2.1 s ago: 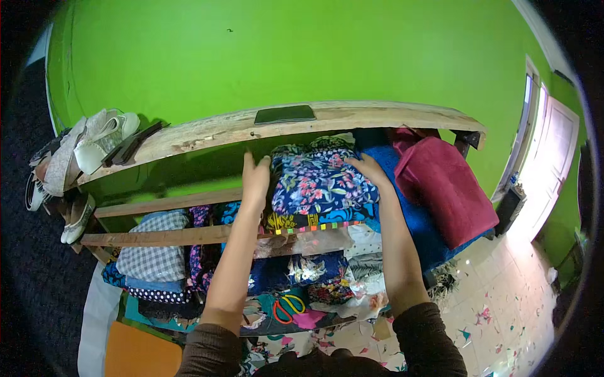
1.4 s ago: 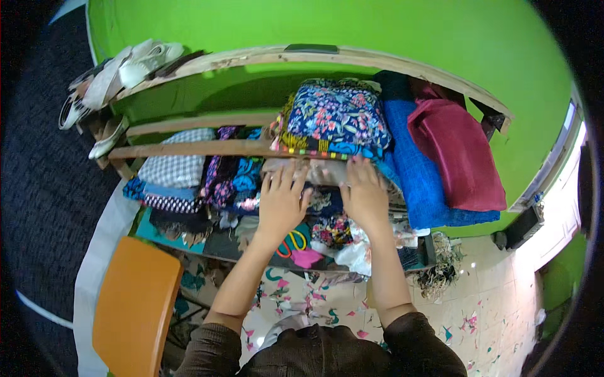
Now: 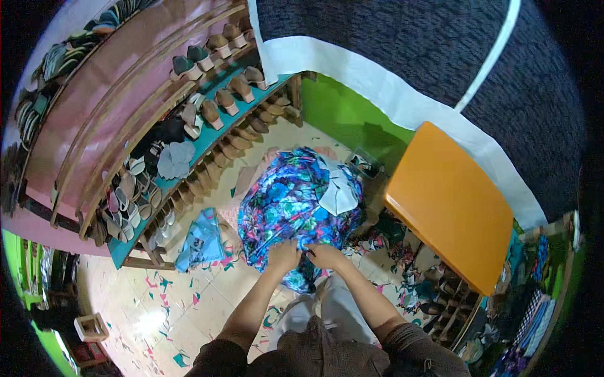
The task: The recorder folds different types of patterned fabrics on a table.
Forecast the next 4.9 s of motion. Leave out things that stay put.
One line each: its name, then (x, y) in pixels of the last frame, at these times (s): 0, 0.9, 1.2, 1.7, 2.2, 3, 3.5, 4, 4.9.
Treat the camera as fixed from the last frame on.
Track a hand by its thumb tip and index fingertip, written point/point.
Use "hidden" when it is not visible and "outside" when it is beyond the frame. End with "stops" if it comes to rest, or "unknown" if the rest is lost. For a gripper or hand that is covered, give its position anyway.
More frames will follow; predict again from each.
blue and purple floral satin fabric: (297, 209) (294, 212) (301, 217) (349, 267) (403, 324) (398, 321) (449, 330) (452, 340) (476, 285)
left hand: (300, 254)/(295, 243) (326, 272)/(325, 261) (319, 281)/(312, 249) (385, 312)/(411, 279) (443, 332)/(455, 327) (448, 339)/(462, 334) (424, 320)/(424, 317) (482, 274)/(490, 265) (419, 227)/(426, 221)
right hand: (308, 256)/(306, 247) (331, 219)/(322, 222) (338, 259)/(334, 251) (415, 333)/(410, 320) (476, 355)/(492, 334) (451, 348)/(475, 333) (502, 354)/(509, 348) (461, 352)/(465, 345) (553, 277)/(555, 270)

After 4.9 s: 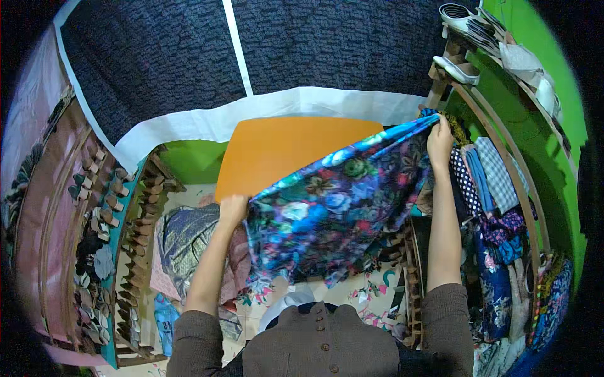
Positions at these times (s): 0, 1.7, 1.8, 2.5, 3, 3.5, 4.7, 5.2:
blue and purple floral satin fabric: (332, 207) (332, 233) (327, 228) (293, 224) (283, 212) (288, 232) (314, 217) (304, 234)
left hand: (247, 203)/(251, 194) (224, 182)/(236, 177) (263, 172)/(281, 172) (303, 230)/(289, 208) (202, 181)/(209, 171) (292, 195)/(288, 167) (305, 213)/(292, 173) (295, 183)/(295, 182)
right hand: (438, 123)/(436, 115) (409, 160)/(404, 154) (365, 167)/(353, 163) (317, 170)/(300, 169) (350, 186)/(344, 169) (297, 187)/(289, 170) (334, 167)/(320, 147) (304, 205)/(309, 191)

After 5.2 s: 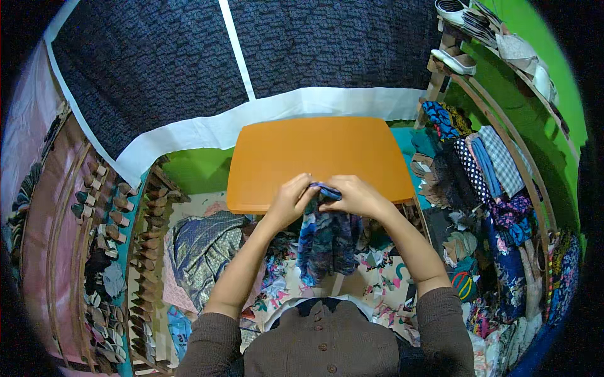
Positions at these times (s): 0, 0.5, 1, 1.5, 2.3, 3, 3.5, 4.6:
blue and purple floral satin fabric: (327, 236) (333, 235) (304, 243) (293, 225) (298, 210) (304, 238) (290, 233) (313, 212)
left hand: (315, 185)/(315, 184) (313, 242)/(306, 239) (301, 203)/(307, 194) (283, 180)/(294, 171) (202, 157)/(209, 159) (282, 217)/(280, 214) (286, 175)/(295, 179) (299, 226)/(295, 217)
right hand: (325, 206)/(328, 192) (370, 175)/(367, 173) (334, 187)/(329, 175) (308, 218)/(310, 209) (390, 190)/(381, 180) (325, 214)/(311, 208) (304, 182)/(297, 153) (350, 116)/(337, 107)

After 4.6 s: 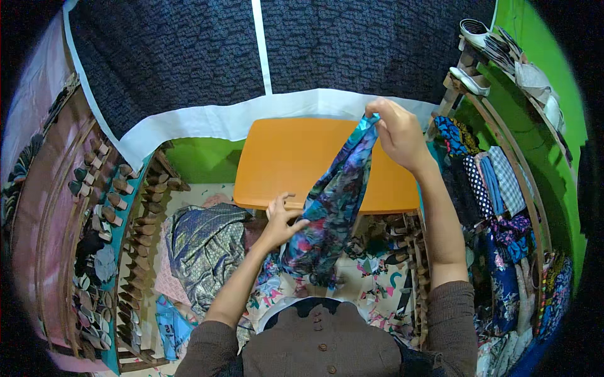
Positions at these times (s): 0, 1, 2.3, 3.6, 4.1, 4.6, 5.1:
blue and purple floral satin fabric: (328, 212) (341, 207) (361, 186) (322, 91) (337, 158) (335, 183) (330, 187)
left hand: (308, 226)/(305, 217) (267, 180)/(266, 175) (259, 200)/(261, 186) (263, 49)/(258, 40) (284, 157)/(284, 143) (304, 192)/(301, 189) (272, 172)/(271, 168)
right hand: (379, 121)/(370, 111) (444, 150)/(444, 144) (435, 120)/(430, 110) (369, 60)/(366, 56) (397, 133)/(391, 127) (393, 175)/(396, 175) (382, 154)/(381, 151)

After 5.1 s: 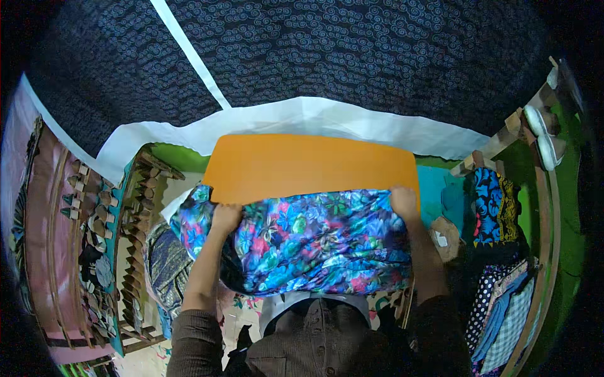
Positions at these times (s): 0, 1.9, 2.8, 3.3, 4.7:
blue and purple floral satin fabric: (307, 240) (301, 213) (290, 211) (287, 214) (352, 214)
left hand: (240, 211)/(240, 204) (274, 226)/(268, 207) (232, 187)/(227, 170) (231, 210)/(228, 198) (359, 140)/(349, 127)
right hand: (392, 196)/(392, 191) (395, 203)/(397, 193) (282, 251)/(286, 232) (243, 249)/(265, 227) (392, 166)/(405, 155)

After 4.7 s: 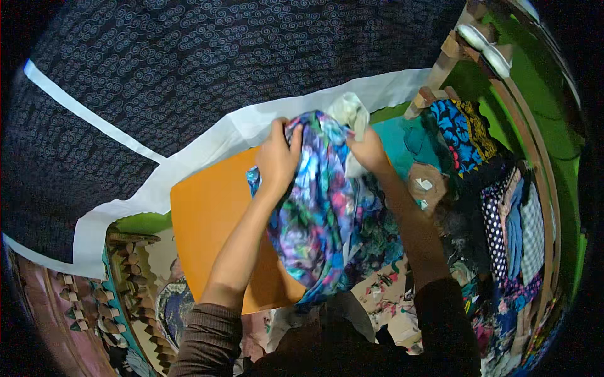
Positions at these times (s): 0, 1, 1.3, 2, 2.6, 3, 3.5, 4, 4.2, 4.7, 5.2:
blue and purple floral satin fabric: (326, 207) (328, 209) (305, 229) (305, 228) (308, 227) (315, 248) (323, 263) (313, 233) (300, 214) stops
left hand: (299, 134)/(283, 126) (300, 265)/(308, 255) (246, 257)/(258, 245) (329, 316)/(326, 303) (314, 304)/(302, 297) (326, 318)/(310, 303) (322, 324)/(320, 307) (228, 198)/(241, 191) (232, 161)/(235, 161) (312, 249)/(304, 225) (316, 282)/(324, 273)
right hand: (343, 142)/(350, 125) (331, 265)/(341, 258) (369, 243)/(375, 234) (377, 256)/(382, 245) (364, 279)/(364, 271) (374, 295)/(364, 290) (377, 293)/(365, 284) (354, 148)/(336, 142) (323, 128)/(317, 132) (327, 235)/(322, 215) (356, 267)/(343, 266)

